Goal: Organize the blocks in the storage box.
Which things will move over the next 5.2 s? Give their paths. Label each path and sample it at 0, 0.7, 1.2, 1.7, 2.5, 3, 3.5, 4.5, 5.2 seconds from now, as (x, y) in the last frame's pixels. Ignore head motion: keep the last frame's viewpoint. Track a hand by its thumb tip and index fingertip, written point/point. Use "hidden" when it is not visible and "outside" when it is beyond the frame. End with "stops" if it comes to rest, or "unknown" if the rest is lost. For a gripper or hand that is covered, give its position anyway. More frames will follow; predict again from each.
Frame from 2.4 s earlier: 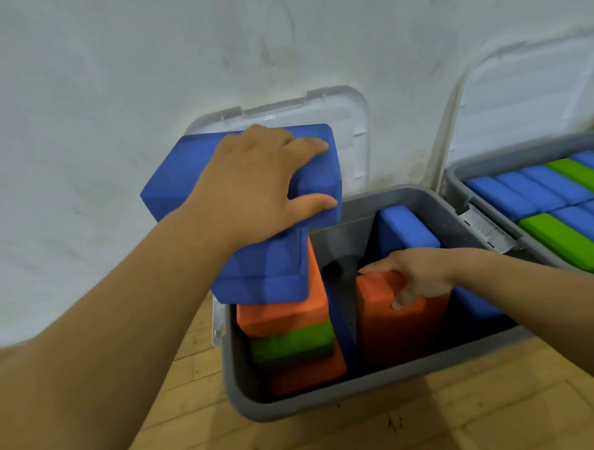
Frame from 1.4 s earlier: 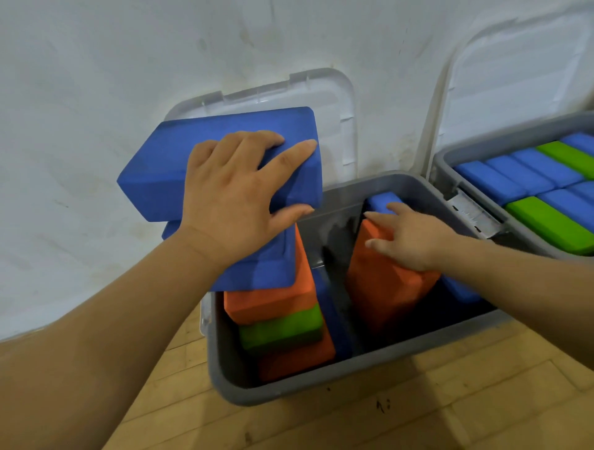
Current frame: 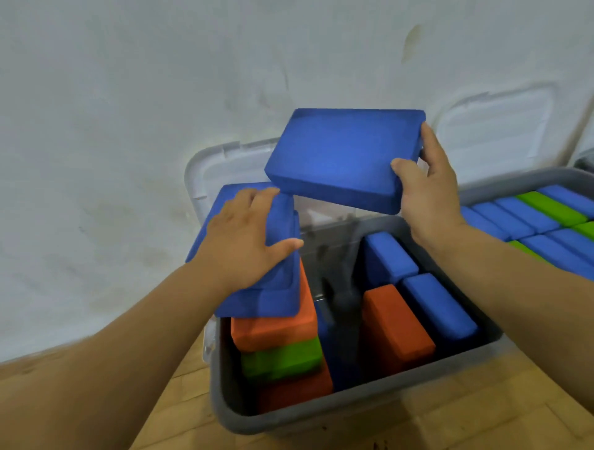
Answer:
blue foam block: (348, 156) (359, 220) (358, 325) (361, 332) stops
blue foam block: (246, 232) (253, 229) (255, 231) (249, 234) (332, 188) (352, 237) (365, 241) (354, 261) (338, 261)
blue foam block: (260, 299) (260, 299) (260, 299) (260, 299) (257, 263) (265, 258) (263, 260) stops
left hand: (300, 235)/(274, 192) (294, 233)/(284, 212) (295, 231)/(283, 212) (279, 235)/(274, 217) (308, 246)/(292, 216) (307, 256)/(296, 235) (304, 258)/(292, 236) (301, 257)/(291, 235) (282, 255)/(261, 235)
right hand: (397, 161)/(419, 120) (374, 203)/(378, 161) (337, 333)/(334, 288) (325, 296)/(315, 258) (354, 210)/(359, 155) (386, 281)/(364, 226) (388, 202)/(388, 176) (351, 277)/(352, 256) (294, 301)/(285, 249)

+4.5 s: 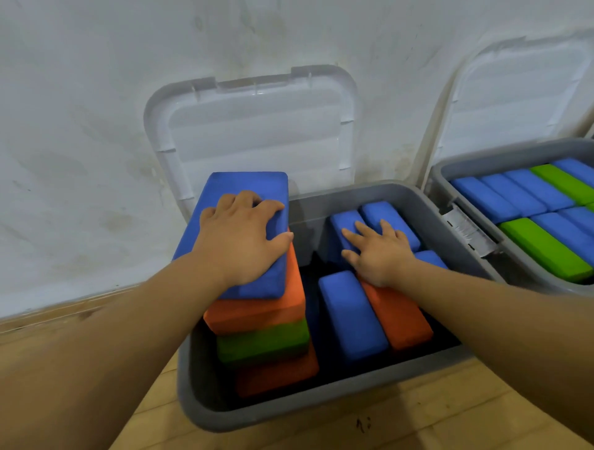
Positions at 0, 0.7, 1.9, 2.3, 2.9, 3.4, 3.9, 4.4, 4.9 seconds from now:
blue foam block: (351, 234) (336, 237) (336, 237) (336, 237) (336, 237) (336, 237) hidden hidden hidden
blue foam block: (239, 232) (236, 236) (330, 228) (295, 219) (306, 245) (316, 248) stops
orange foam block: (257, 306) (257, 306) (254, 268) (253, 264) (250, 263) (254, 265) (397, 255) (373, 279) (373, 279)
green foam block: (264, 341) (264, 341) (264, 341) (264, 341) (264, 341) (264, 341) (264, 341) (262, 299) (275, 282)
left hand: (290, 229)/(279, 201) (266, 226)/(242, 199) (287, 263)/(279, 233) (282, 261)/(275, 233) (276, 260)/(272, 233) (251, 257)/(231, 230) (375, 293)/(367, 244) (263, 294)/(241, 251) (268, 291)/(247, 242)
right hand: (345, 251)/(347, 228) (279, 281)/(270, 218) (317, 191)/(326, 150) (286, 195)/(286, 165) (302, 242)/(304, 223) (279, 244)/(279, 207) (387, 227)/(403, 200) (299, 253)/(292, 229) (299, 282)/(287, 242)

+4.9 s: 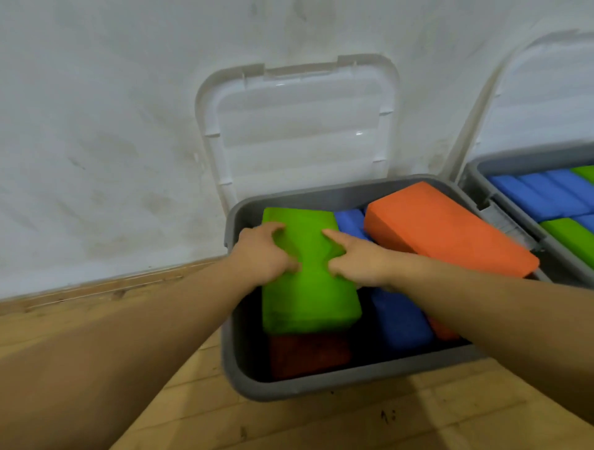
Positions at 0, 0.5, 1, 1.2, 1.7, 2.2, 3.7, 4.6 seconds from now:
green foam block: (307, 269) (418, 190) (420, 219) (444, 204) stops
orange foam block: (309, 354) (309, 354) (309, 354) (309, 354) (287, 317) (287, 307) (168, 184) (188, 186)
blue foam block: hidden hidden hidden hidden hidden hidden (313, 322) (314, 296)
left hand: (307, 273)/(283, 227) (411, 205)/(381, 163) (375, 220)/(363, 178) (294, 229)/(286, 200) (258, 276)/(257, 250) (259, 273)/(254, 234) (207, 201)/(168, 143) (224, 201)/(188, 139)
right hand: (334, 268)/(322, 230) (414, 171)/(427, 130) (397, 174)/(410, 141) (316, 198)/(316, 168) (290, 317)/(307, 260) (302, 291)/(302, 251) (286, 294)/(282, 271) (299, 267)/(289, 232)

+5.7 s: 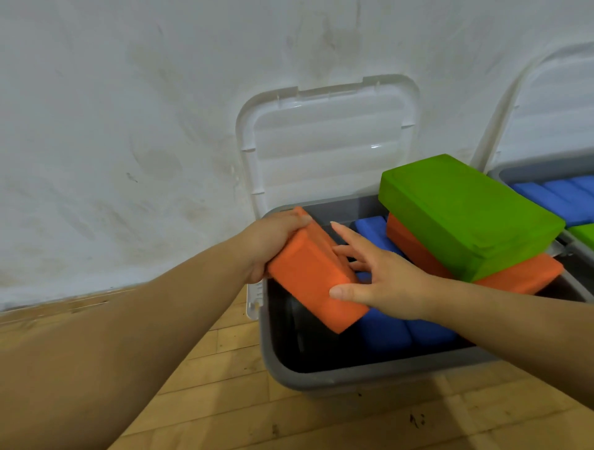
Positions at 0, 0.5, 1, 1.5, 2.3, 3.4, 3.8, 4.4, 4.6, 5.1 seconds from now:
green foam block: (467, 215) (467, 215) (467, 215) (467, 215) (467, 215) (446, 211) (427, 176) (378, 158) (362, 166) (347, 201)
orange foam block: (316, 271) (325, 229) (316, 227) (338, 290) (338, 321) stops
left hand: (311, 218)/(312, 218) (307, 193)/(303, 168) (302, 187)/(298, 158) (316, 247)/(313, 232) (332, 269)/(329, 244) (437, 228)/(413, 191) (446, 165)/(410, 141) (400, 158)/(356, 110) (391, 162)/(329, 103) (353, 177)/(340, 144)
right hand: (331, 296)/(332, 221) (338, 238)/(336, 190) (337, 233)/(335, 183) (349, 276)/(337, 245) (369, 267)/(351, 244) (467, 209)/(471, 162) (459, 185)/(458, 139) (406, 165)/(415, 125) (389, 174)/(385, 141) (401, 233)/(401, 199)

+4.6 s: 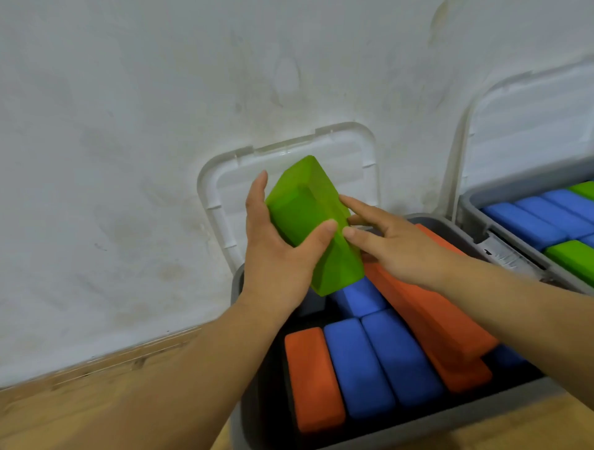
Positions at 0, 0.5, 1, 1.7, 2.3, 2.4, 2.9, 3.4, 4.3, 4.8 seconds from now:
orange foam block: (432, 302) (432, 302) (432, 302) (432, 302) (431, 295) (432, 294) (386, 269) (294, 253) (263, 291) (265, 284)
green foam block: (314, 223) (307, 256) (307, 274) (323, 284) (325, 288) (323, 278) (326, 291) stops
left hand: (334, 223)/(267, 171) (308, 233)/(293, 200) (331, 260)/(302, 220) (343, 278)/(312, 256) (344, 292)/(320, 271) (356, 288)/(338, 271) (402, 298)/(355, 240) (289, 270)/(266, 240) (289, 249)/(258, 215) (297, 270)/(260, 205)
right hand: (339, 230)/(335, 194) (372, 278)/(371, 240) (375, 278)/(372, 240) (380, 273)/(371, 240) (385, 272)/(374, 242) (395, 268)/(389, 238) (372, 241)/(375, 216) (318, 282)/(331, 234) (336, 315)/(334, 278) (336, 318)/(335, 281)

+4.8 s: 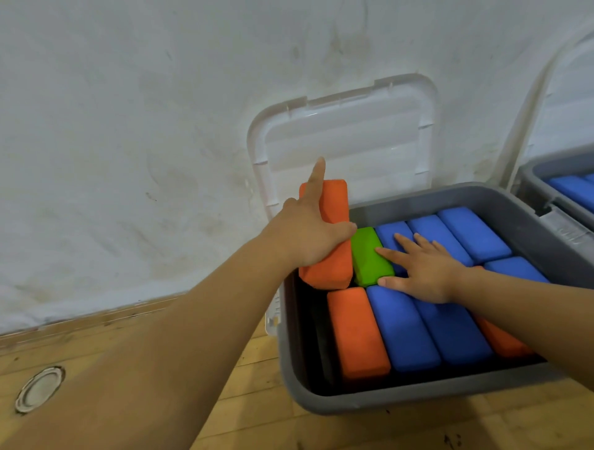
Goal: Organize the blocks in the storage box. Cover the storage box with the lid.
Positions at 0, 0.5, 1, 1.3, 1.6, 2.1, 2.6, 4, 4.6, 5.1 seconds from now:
orange foam block: (325, 234) (332, 241) (334, 256) (336, 260) (335, 259) (333, 252) (333, 252) hidden hidden hidden
white plastic box lid: (343, 148) (343, 148) (343, 148) (343, 148) (343, 148) (343, 148) (346, 138) (228, 256) (396, 277) (414, 247)
left hand: (355, 224)/(318, 156) (350, 209)/(322, 182) (337, 251)/(326, 232) (340, 255)/(331, 236) (341, 254)/(334, 234) (336, 165)/(305, 143) (315, 113)/(297, 93) (72, 172)/(60, 155) (236, 248)/(213, 224) (285, 251)/(251, 254)
right hand: (380, 279)/(378, 245) (381, 281)/(379, 247) (381, 284)/(379, 246) (385, 273)/(383, 238) (384, 269)/(381, 236) (409, 157)/(403, 128) (377, 96)/(374, 73) (153, 159)/(167, 147) (289, 191)/(280, 191) (340, 261)/(323, 215)

